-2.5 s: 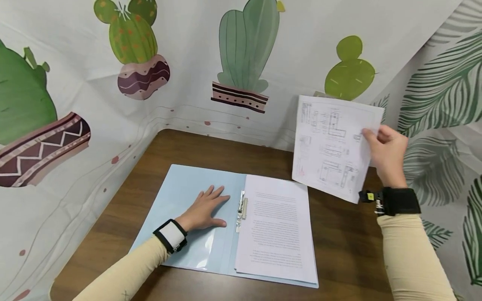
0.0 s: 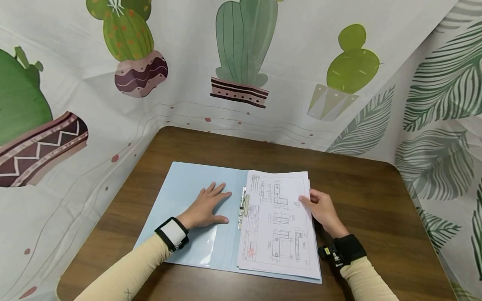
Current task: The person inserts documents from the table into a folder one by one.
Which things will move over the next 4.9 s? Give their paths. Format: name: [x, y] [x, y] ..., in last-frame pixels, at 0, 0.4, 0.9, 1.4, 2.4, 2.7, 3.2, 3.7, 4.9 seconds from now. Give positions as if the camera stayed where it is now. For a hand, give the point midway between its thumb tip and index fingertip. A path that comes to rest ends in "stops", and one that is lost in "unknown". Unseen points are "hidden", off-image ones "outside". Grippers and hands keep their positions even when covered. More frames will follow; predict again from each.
right hand: [296, 195] [295, 196] [303, 194] [291, 214] stops

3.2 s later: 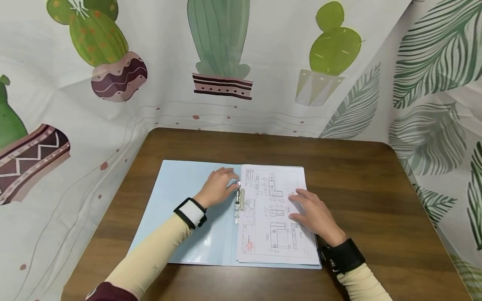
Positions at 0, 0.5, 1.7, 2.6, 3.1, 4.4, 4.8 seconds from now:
left hand: [236, 183] [236, 183] [232, 209] [235, 205] [235, 207] [235, 208] [201, 188]

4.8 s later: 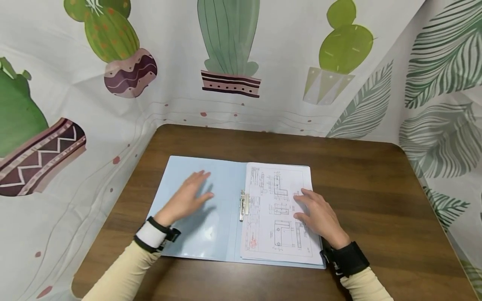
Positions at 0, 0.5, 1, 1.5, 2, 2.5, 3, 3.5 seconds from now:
light blue folder with metal clip: [233, 210] [233, 210] [231, 210] [242, 210] [267, 209] [277, 210] stops
left hand: [208, 184] [158, 187] [150, 179] [181, 162] [254, 171] [276, 186] [279, 195] [280, 197]
right hand: [292, 207] [292, 207] [292, 207] [292, 207] [293, 207] [303, 204] [329, 173] [294, 148]

